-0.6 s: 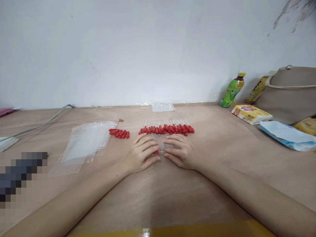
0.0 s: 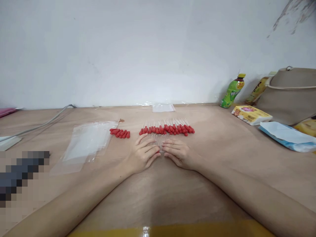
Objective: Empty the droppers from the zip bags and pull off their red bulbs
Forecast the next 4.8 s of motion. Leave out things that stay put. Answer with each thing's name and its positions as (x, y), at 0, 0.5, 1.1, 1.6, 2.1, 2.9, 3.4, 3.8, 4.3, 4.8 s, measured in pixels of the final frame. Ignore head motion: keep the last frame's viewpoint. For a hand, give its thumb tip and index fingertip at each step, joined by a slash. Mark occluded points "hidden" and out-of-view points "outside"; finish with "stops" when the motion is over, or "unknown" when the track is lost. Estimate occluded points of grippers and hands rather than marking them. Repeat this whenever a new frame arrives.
red dropper bulb: (159, 152) (158, 155) (148, 150) (132, 126) (111, 121) (110, 126) (110, 129) stops
clear dropper tube: (164, 152) (165, 154) (170, 146) (176, 138) (174, 144) hidden hidden hidden hidden hidden
red dropper bulb: (141, 132) (141, 132) (141, 132) (141, 132) (141, 132) (141, 132) (141, 132) (138, 130) (150, 146) (154, 151)
clear dropper tube: (145, 124) (145, 124) (145, 124) (145, 124) (145, 124) (145, 124) (144, 124) (144, 122) (163, 143) (165, 151)
left hand: (159, 153)/(161, 152) (160, 156)/(161, 154) (150, 151)/(153, 149) (131, 130)/(135, 124) (111, 123)/(107, 122) (127, 129)/(126, 129) (141, 134)/(139, 133) (135, 133)/(135, 132) (145, 149)/(148, 147) (151, 154)/(156, 146)
right hand: (166, 155)/(161, 151) (169, 157)/(164, 153) (178, 148)/(170, 145) (181, 141)/(177, 137) (175, 145)/(172, 143) (170, 152)/(171, 146) (175, 143)/(171, 141) (176, 143)/(171, 142) (175, 146)/(174, 131) (170, 152)/(167, 150)

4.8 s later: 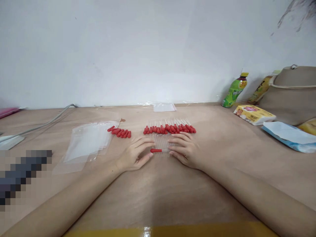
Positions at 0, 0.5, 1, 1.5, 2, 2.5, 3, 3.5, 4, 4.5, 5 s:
red dropper bulb: (156, 151) (158, 152) (159, 154) (158, 156) (157, 157) (148, 149) (119, 119) (116, 123) (113, 129) hidden hidden
clear dropper tube: (167, 151) (164, 152) (165, 154) (164, 155) (164, 156) (174, 135) (177, 138) (175, 143) (174, 144) hidden hidden
left hand: (152, 153)/(157, 145) (159, 154)/(163, 150) (161, 155)/(164, 152) (161, 157)/(163, 155) (158, 157)/(161, 156) (148, 148)/(149, 146) (118, 122)/(122, 118) (115, 124)/(110, 123) (116, 123)/(112, 125) (149, 130)/(142, 131) (149, 126)/(145, 130)
right hand: (171, 152)/(168, 149) (168, 155)/(164, 150) (167, 159)/(160, 150) (168, 159)/(161, 153) (170, 159)/(163, 154) (182, 140)/(177, 135) (183, 141)/(179, 138) (179, 144)/(175, 141) (175, 144)/(175, 142) (180, 140)/(176, 137) (180, 139)/(176, 136)

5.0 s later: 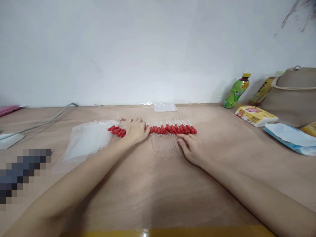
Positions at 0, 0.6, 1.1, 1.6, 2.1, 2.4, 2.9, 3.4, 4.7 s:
red dropper bulb: (147, 129) (150, 148) (153, 153) (158, 155) (157, 159) (157, 160) (139, 135) (112, 121) hidden
clear dropper tube: (149, 122) (163, 144) (163, 153) (164, 155) (163, 159) (164, 161) (168, 143) (181, 135) (178, 144)
left hand: (150, 126)/(145, 129) (148, 149)/(147, 149) (156, 156)/(159, 147) (159, 157)/(162, 151) (159, 159)/(160, 159) (159, 162)/(159, 160) (139, 137)/(142, 135) (113, 123)/(109, 119) (146, 129)/(143, 129)
right hand: (181, 140)/(177, 137) (174, 151)/(171, 136) (167, 155)/(164, 151) (167, 158)/(160, 151) (168, 161)/(162, 155) (171, 163)/(164, 157) (179, 147)/(173, 142) (187, 139)/(184, 136) (184, 146)/(182, 148)

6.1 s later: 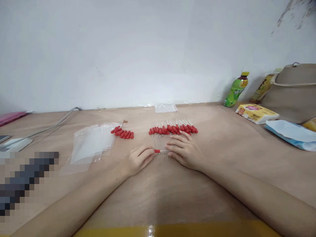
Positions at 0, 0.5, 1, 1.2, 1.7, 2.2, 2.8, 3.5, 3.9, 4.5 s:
red dropper bulb: (157, 151) (159, 153) (159, 158) (159, 158) (149, 152) (115, 122) (115, 128) hidden hidden hidden
clear dropper tube: (165, 151) (165, 153) (165, 157) (165, 158) (171, 147) (183, 134) (185, 142) (183, 146) hidden hidden
red dropper bulb: (150, 132) (150, 132) (150, 132) (150, 132) (150, 132) (150, 132) (150, 132) (151, 131) (146, 128) (155, 151)
clear dropper tube: hidden hidden hidden hidden hidden (152, 124) (152, 124) (152, 124) (149, 121) (167, 150)
left hand: (153, 155)/(156, 152) (160, 156)/(163, 151) (160, 158)/(161, 157) (159, 158)/(161, 158) (150, 151)/(150, 151) (115, 125)/(116, 120) (118, 125)/(116, 127) (151, 132)/(148, 133) (146, 131)/(144, 132) (151, 153)/(153, 150)
right hand: (169, 153)/(166, 148) (168, 155)/(163, 149) (170, 160)/(163, 155) (171, 160)/(163, 156) (181, 151)/(171, 147) (189, 137)/(185, 134) (187, 144)/(187, 147) (184, 141)/(182, 146) (184, 139)/(181, 137) (173, 154)/(168, 144)

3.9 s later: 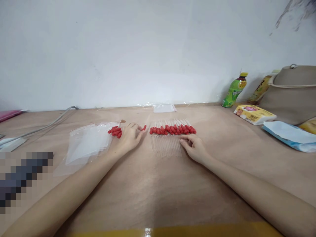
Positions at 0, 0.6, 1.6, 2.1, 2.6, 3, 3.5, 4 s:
red dropper bulb: (144, 128) (153, 151) (155, 157) (156, 159) (154, 158) (124, 126) (117, 132) hidden
clear dropper tube: (148, 121) (165, 151) (162, 157) (162, 159) (162, 158) (177, 136) (183, 140) (180, 145)
left hand: (144, 131)/(142, 132) (148, 154)/(151, 151) (157, 159)/(160, 154) (157, 160)/(161, 159) (151, 159)/(156, 157) (124, 129)/(128, 128) (122, 131)/(121, 131) (140, 135)/(139, 135)
right hand: (182, 140)/(180, 138) (171, 155)/(166, 145) (166, 161)/(157, 153) (167, 161)/(160, 157) (175, 157)/(165, 154) (183, 140)/(180, 136) (187, 143)/(183, 140) (183, 143)/(181, 143)

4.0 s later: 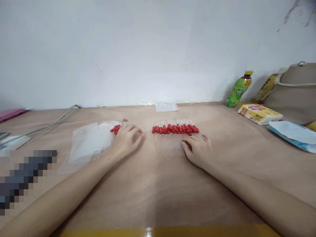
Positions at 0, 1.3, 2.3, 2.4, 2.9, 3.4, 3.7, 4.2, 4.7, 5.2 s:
red dropper bulb: (154, 130) (153, 152) (158, 157) (159, 158) (159, 159) (158, 160) (147, 154) (119, 123) (116, 130) hidden
clear dropper tube: (155, 122) (167, 150) (164, 157) (165, 158) (164, 159) (165, 160) (172, 149) (181, 134) (182, 135) hidden
left hand: (142, 134)/(141, 134) (147, 156)/(150, 151) (159, 160)/(163, 155) (159, 160)/(163, 154) (160, 161)/(163, 157) (158, 162)/(161, 160) (148, 154)/(151, 153) (119, 126)/(119, 119) (123, 127)/(122, 127) (152, 136)/(151, 134)
right hand: (185, 142)/(183, 142) (176, 156)/(170, 141) (167, 161)/(161, 154) (167, 161)/(160, 154) (169, 162)/(161, 155) (172, 163)/(164, 157) (180, 153)/(172, 147) (186, 139)/(183, 135) (188, 139)/(186, 138) (179, 148)/(179, 143)

